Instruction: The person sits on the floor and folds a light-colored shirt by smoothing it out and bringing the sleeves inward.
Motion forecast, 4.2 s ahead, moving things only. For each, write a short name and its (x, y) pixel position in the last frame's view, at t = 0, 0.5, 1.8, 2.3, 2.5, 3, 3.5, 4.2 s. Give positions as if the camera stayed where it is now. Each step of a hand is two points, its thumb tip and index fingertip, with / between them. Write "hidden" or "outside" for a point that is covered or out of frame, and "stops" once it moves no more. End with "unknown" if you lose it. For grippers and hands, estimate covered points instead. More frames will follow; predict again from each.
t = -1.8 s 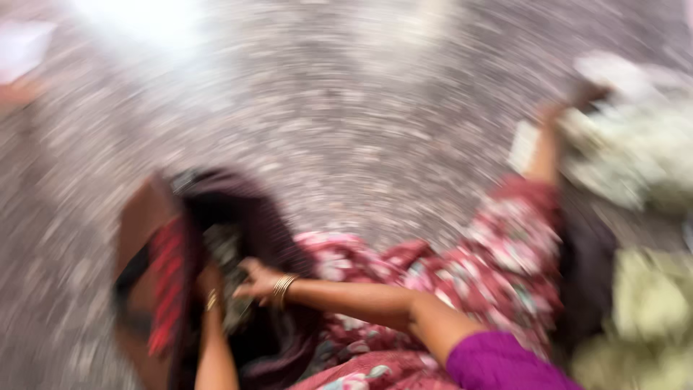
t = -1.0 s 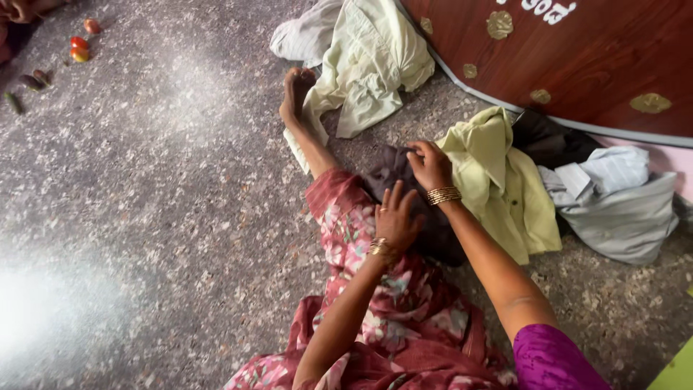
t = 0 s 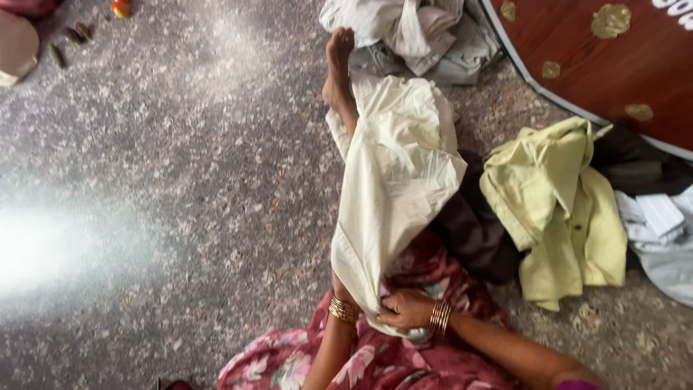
pale cream button-up shirt: (395, 173) (353, 232) (249, 356) (215, 284) (217, 298) (218, 291) (177, 349) (176, 374)
left hand: (350, 257)/(358, 245) (309, 351)/(312, 312) outside (38, 373)/(17, 389) (187, 320)/(170, 315) (314, 356)/(293, 333) (226, 367)/(222, 361) (284, 341)/(230, 351)
right hand: (381, 322)/(386, 313) (397, 220)/(378, 191) (295, 83)/(301, 46) (258, 149)/(253, 116) (271, 246)/(262, 219) (332, 330)/(314, 317) outside (236, 354)/(222, 337)

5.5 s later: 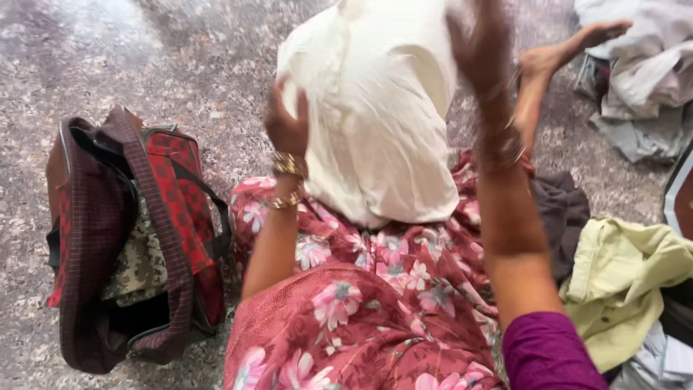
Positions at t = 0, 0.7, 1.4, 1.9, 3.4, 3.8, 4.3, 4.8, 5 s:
pale cream button-up shirt: (374, 108) (399, 124) (390, 104) (377, 116) (384, 138) (374, 147) (375, 151) (373, 152) (373, 141)
left hand: (302, 93)/(285, 79) (254, 184)/(251, 176) (351, 187)/(345, 183) (316, 185)/(310, 175) (391, 244)/(382, 247) (380, 236)/(373, 225) (382, 241)/(379, 233) (385, 227)/(378, 227) (379, 189)/(375, 188)
right hand: (452, 32)/(469, 2) (462, 177)/(474, 166) (459, 161)/(457, 162) (406, 217)/(402, 207) (398, 233)/(401, 223) (399, 232)/(402, 225) (392, 260)/(396, 253) (409, 208)/(411, 204) (385, 204)/(399, 199)

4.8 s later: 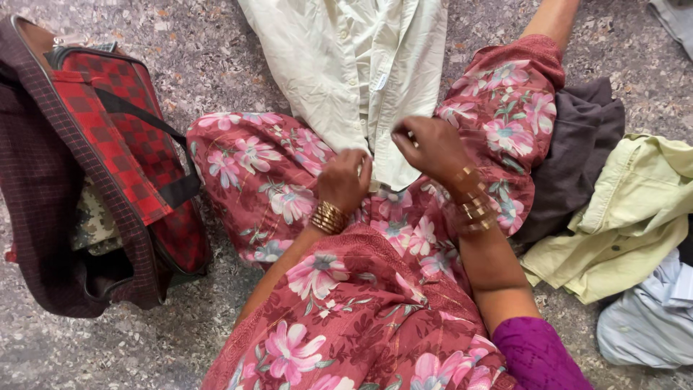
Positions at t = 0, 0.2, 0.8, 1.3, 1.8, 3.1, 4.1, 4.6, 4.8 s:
pale cream button-up shirt: (352, 70) (354, 54) (370, 46) (354, 40) (349, 56) stops
left hand: (370, 164)/(363, 164) (364, 117)/(359, 116) (368, 141)/(363, 142) (356, 76)/(350, 74) (358, 144)/(345, 137) (370, 177)/(365, 173) (368, 152)/(362, 150) (370, 154)/(368, 149) (352, 157)/(356, 154)
right hand: (398, 141)/(401, 135) (372, 134)/(389, 127) (398, 141)/(404, 133) (407, 98)/(412, 88) (371, 149)/(389, 140) (377, 159)/(400, 141) (400, 153)/(398, 146) (391, 161)/(395, 148) (390, 155)/(382, 148)

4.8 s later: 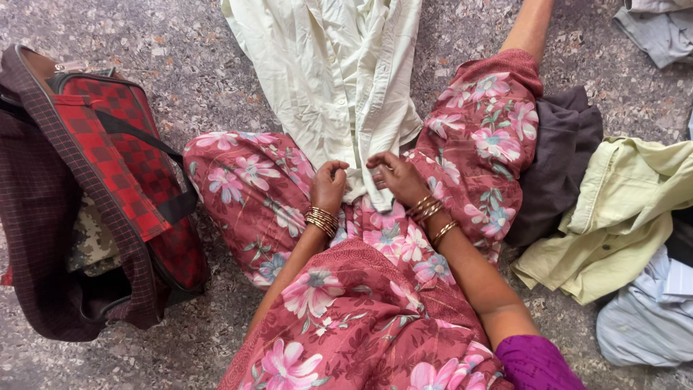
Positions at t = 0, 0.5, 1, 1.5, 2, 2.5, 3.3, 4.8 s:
left hand: (341, 171)/(346, 168) (353, 173)/(350, 172) (342, 168)/(342, 165) (356, 166)/(355, 162) (363, 159)/(358, 156) (367, 140)/(361, 134) (369, 126)/(362, 114) (373, 165)/(360, 163)
right hand: (377, 167)/(369, 160) (358, 161)/(365, 163) (371, 148)/(369, 147) (385, 164)/(381, 141) (388, 170)/(381, 157) (394, 145)/(383, 140) (413, 124)/(410, 117) (386, 170)/(384, 167)

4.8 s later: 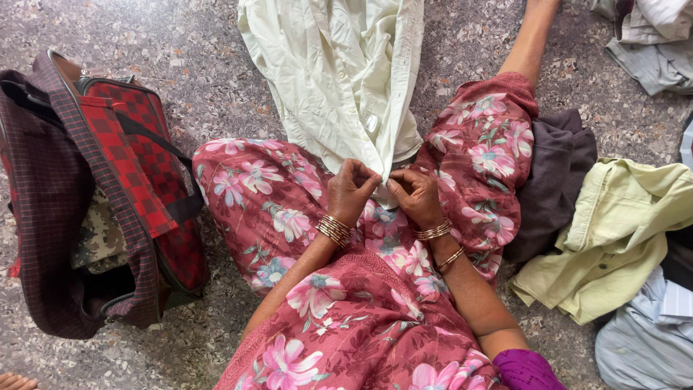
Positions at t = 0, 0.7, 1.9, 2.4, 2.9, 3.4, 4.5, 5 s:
left hand: (378, 176)/(365, 174) (367, 176)/(354, 173) (372, 183)/(358, 175) (375, 194)/(364, 184) (373, 177)/(364, 171) (359, 161)/(352, 159) (363, 154)/(360, 154) (363, 154)/(362, 153)
right hand: (390, 182)/(388, 178) (378, 186)/(383, 179) (382, 182)/(382, 179) (372, 164)/(386, 158) (375, 156)/(384, 154) (372, 153)/(378, 149) (369, 152)/(371, 147) (370, 153)/(370, 152)

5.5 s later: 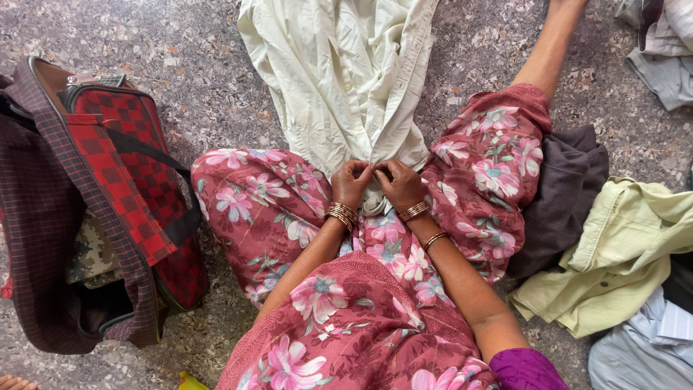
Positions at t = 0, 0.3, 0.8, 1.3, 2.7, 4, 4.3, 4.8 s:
left hand: (371, 167)/(367, 166) (371, 167)/(366, 165) (371, 167)/(366, 163) (368, 168)/(365, 166) (374, 182)/(366, 171) (369, 185)/(361, 172) (368, 168)/(360, 162) (369, 144)/(362, 143)
right hand: (376, 170)/(381, 167) (377, 170)/(378, 165) (375, 176)/(377, 169) (375, 174)/(377, 168) (383, 175)/(383, 175) (380, 151)/(387, 153) (378, 144)/(388, 143) (386, 141)/(389, 142)

